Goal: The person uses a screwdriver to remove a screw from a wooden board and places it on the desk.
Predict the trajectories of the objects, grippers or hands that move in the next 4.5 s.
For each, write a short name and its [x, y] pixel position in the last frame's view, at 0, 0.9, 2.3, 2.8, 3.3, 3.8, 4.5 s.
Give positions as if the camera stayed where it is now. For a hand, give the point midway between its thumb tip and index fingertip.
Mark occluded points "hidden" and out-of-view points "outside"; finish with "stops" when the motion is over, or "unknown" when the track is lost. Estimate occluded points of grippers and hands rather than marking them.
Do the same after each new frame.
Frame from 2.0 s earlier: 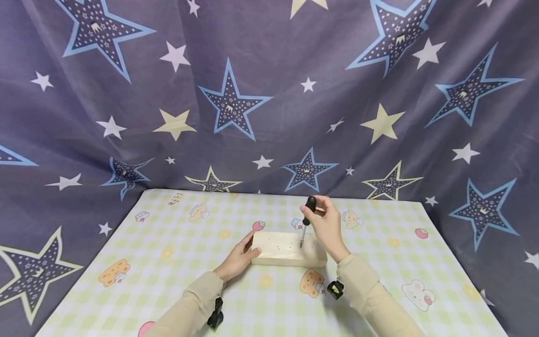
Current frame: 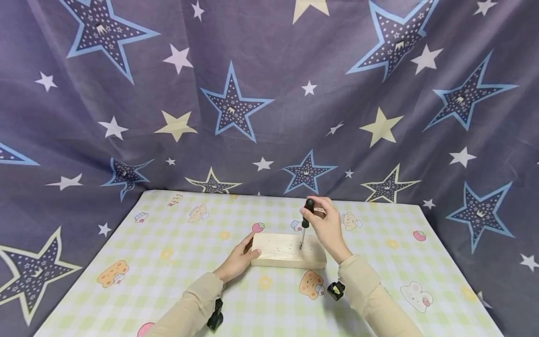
right hand: [298, 202] [303, 200] [304, 201] [303, 201] [307, 198] stops

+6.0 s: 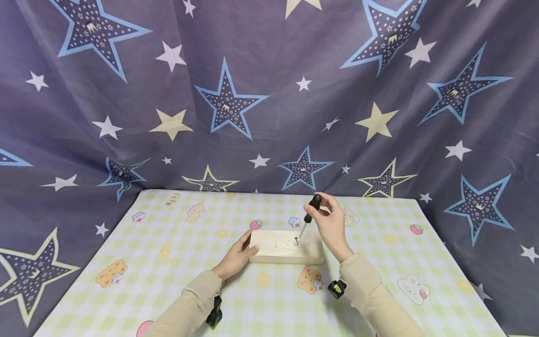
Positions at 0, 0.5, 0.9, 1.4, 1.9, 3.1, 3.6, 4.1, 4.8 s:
black-handled screwdriver: [309, 216] [323, 208] [345, 209] [358, 225] [350, 240] [354, 247] stops
right hand: [302, 199] [314, 192] [332, 206] [347, 237] [346, 250] [348, 266] [346, 261] [351, 250] [333, 230]

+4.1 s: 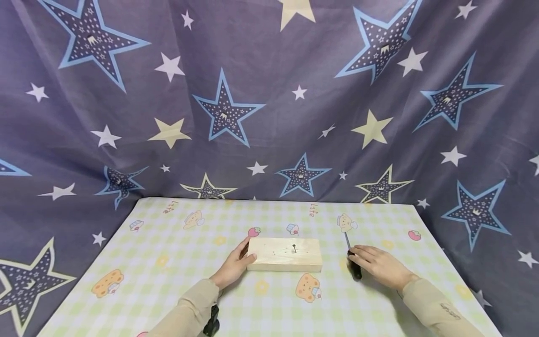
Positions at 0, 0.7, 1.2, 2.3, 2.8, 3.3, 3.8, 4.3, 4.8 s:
small dark screw: [294, 248] [294, 248] [294, 248] [292, 248] [293, 248] [292, 246] [297, 258] [298, 282] [292, 287]
right hand: [349, 256] [331, 236] [305, 237] [284, 246] [285, 246] [286, 241] [290, 254] [291, 276] [284, 280]

